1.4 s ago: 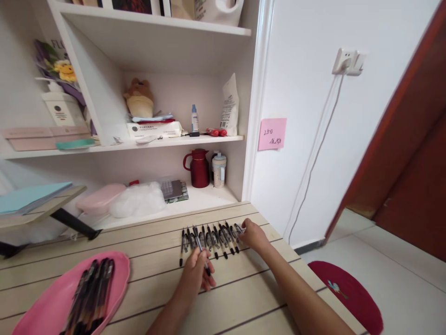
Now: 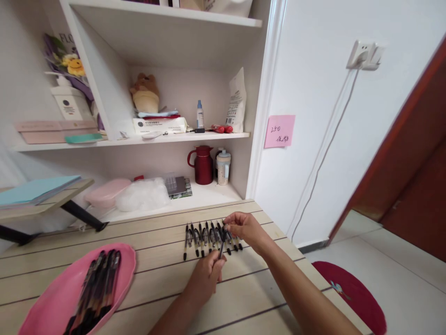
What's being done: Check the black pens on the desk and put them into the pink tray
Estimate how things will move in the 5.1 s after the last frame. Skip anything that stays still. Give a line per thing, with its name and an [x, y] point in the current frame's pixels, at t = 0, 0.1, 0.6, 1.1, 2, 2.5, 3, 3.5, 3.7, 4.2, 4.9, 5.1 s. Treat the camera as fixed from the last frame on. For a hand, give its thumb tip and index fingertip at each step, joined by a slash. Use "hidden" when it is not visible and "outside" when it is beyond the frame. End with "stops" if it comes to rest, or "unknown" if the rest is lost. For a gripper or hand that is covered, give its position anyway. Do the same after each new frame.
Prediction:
clear pen cap with black clip: hidden hidden hidden hidden hidden hidden hidden hidden [243, 226] [247, 227] [228, 221] [225, 227]
right hand: [226, 228]/[226, 224] [226, 229]/[226, 224] [226, 230]/[224, 223] [224, 231]/[227, 233] [223, 234]/[226, 232] [223, 231]/[227, 231] [223, 233]/[225, 232] [234, 218]/[234, 218] [246, 220]/[246, 220] [251, 232]/[250, 230] [226, 222]/[226, 220] [223, 230]/[223, 228]

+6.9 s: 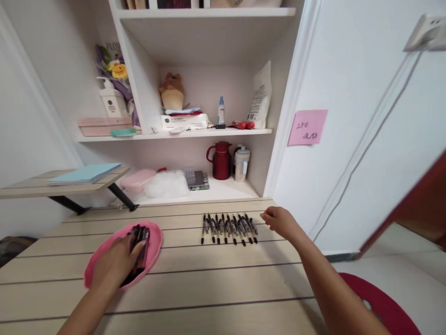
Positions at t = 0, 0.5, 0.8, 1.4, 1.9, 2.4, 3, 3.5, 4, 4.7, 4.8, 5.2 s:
black gel pen: [252, 229] [251, 228] [226, 237] [227, 243] [231, 245] [237, 237] stops
left hand: [149, 239]/[143, 241] [226, 248]/[227, 249] [226, 230]/[228, 233] [231, 239]/[231, 244] [235, 245]/[237, 250] [238, 249]/[242, 252] stops
right hand: [261, 217]/[264, 223] [257, 234]/[258, 234] [232, 241]/[234, 246] [259, 231]/[259, 224] [254, 223]/[252, 221] [242, 215]/[241, 213] [239, 220]/[238, 216] [238, 225]/[239, 223] [239, 223]/[243, 223] [239, 223]/[241, 224] [239, 223]/[240, 223] [238, 224]/[243, 225]

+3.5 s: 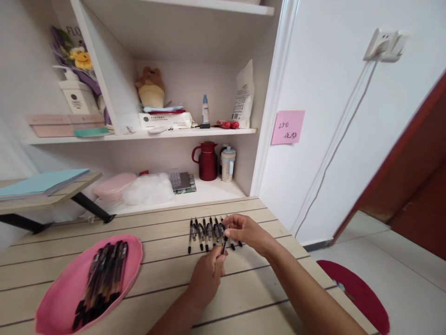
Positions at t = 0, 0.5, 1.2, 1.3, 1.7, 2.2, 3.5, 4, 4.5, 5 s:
black gel pen: [224, 247] [224, 247] [224, 247] [224, 247] [224, 246] [221, 246] [224, 246] [221, 243] [148, 238] [105, 266]
clear pen cap with black clip: hidden hidden hidden hidden hidden [241, 224] [226, 225] [223, 226] [151, 223] hidden
left hand: [225, 256]/[230, 258] [224, 256]/[229, 259] [225, 256]/[229, 260] [225, 256]/[228, 260] [225, 257]/[229, 260] [223, 255]/[227, 256] [224, 256]/[228, 258] [222, 253]/[226, 253] [147, 249]/[147, 256] [111, 268]/[104, 276]
right hand: [226, 232]/[227, 228] [227, 229]/[230, 229] [226, 229]/[229, 229] [227, 229]/[227, 229] [226, 230]/[230, 231] [245, 223]/[245, 221] [225, 230]/[223, 226] [227, 223]/[225, 219] [230, 225]/[230, 228] [241, 225]/[245, 232]

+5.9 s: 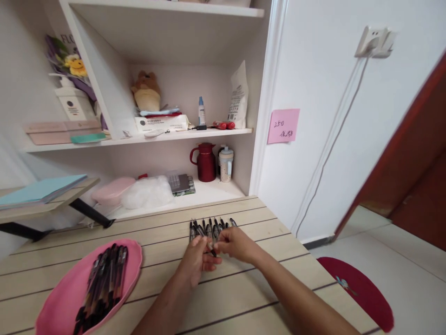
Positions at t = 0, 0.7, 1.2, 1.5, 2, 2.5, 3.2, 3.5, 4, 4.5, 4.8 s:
black gel pen: [211, 248] [215, 250] [224, 242] [224, 241] [223, 242] [223, 242] [223, 242] [223, 242] [222, 242] [218, 245] [218, 245]
left hand: [210, 235]/[211, 240] [219, 251]/[221, 249] [224, 255]/[228, 252] [223, 255]/[227, 251] [223, 256]/[228, 252] [222, 255]/[226, 251] [223, 255]/[227, 251] [223, 255]/[227, 251] stops
right hand: [220, 242]/[222, 247] [243, 233]/[239, 226] [232, 215]/[232, 213] [229, 220]/[229, 218] [226, 224]/[232, 228] [227, 224]/[228, 225] [227, 224]/[231, 226] [227, 225]/[230, 226] [227, 225]/[228, 225] [234, 219]/[234, 221] [235, 225]/[236, 222]

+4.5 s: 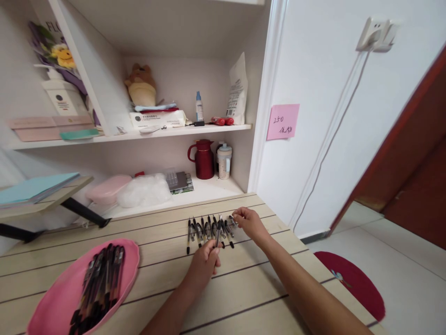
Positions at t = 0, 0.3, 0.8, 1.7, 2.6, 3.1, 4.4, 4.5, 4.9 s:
black gel pen: [217, 243] [217, 243] [219, 242] [214, 231] [197, 226] [93, 276] hidden hidden hidden
black gel pen: hidden hidden hidden hidden [226, 236] [226, 236] [208, 244] [210, 244] [215, 244]
clear pen cap with black clip: [232, 221] [232, 220] [239, 208] [218, 215] [199, 212] [100, 256] hidden hidden hidden
left hand: [219, 251]/[223, 247] [219, 251]/[223, 248] [220, 252]/[224, 248] [213, 244]/[217, 240] [197, 244]/[199, 236] [94, 281]/[97, 275] [214, 244]/[215, 249] [215, 246]/[216, 249] [218, 252]/[221, 253]
right hand: [233, 217]/[233, 219] [234, 222]/[235, 219] [236, 215]/[238, 215] [216, 222]/[214, 221] [230, 220]/[233, 226] [250, 245]/[258, 252] [239, 233]/[237, 228] [236, 234]/[234, 228] [236, 233]/[233, 229]

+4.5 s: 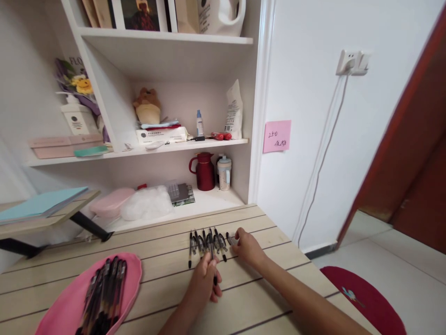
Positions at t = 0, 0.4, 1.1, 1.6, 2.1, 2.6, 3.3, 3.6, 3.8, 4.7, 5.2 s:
black gel pen: [213, 258] [218, 257] [221, 255] [222, 254] [222, 254] [222, 254] [221, 255] [217, 256] [217, 256] stops
left hand: [218, 259]/[219, 263] [221, 265]/[224, 267] [223, 267]/[227, 268] [222, 267]/[227, 268] [222, 268]/[226, 268] [223, 267]/[227, 267] [224, 267]/[227, 268] [220, 264]/[224, 265] [220, 264]/[224, 265] [223, 267]/[227, 268] [222, 268]/[226, 274]
right hand: [238, 247]/[237, 240] [238, 246]/[235, 242] [226, 228]/[225, 227] [225, 235]/[226, 236] [224, 235]/[227, 238] [225, 238]/[227, 238] [223, 236]/[229, 238] [230, 227]/[231, 230] [232, 240]/[232, 234] [222, 237]/[227, 238] [222, 244]/[228, 246]

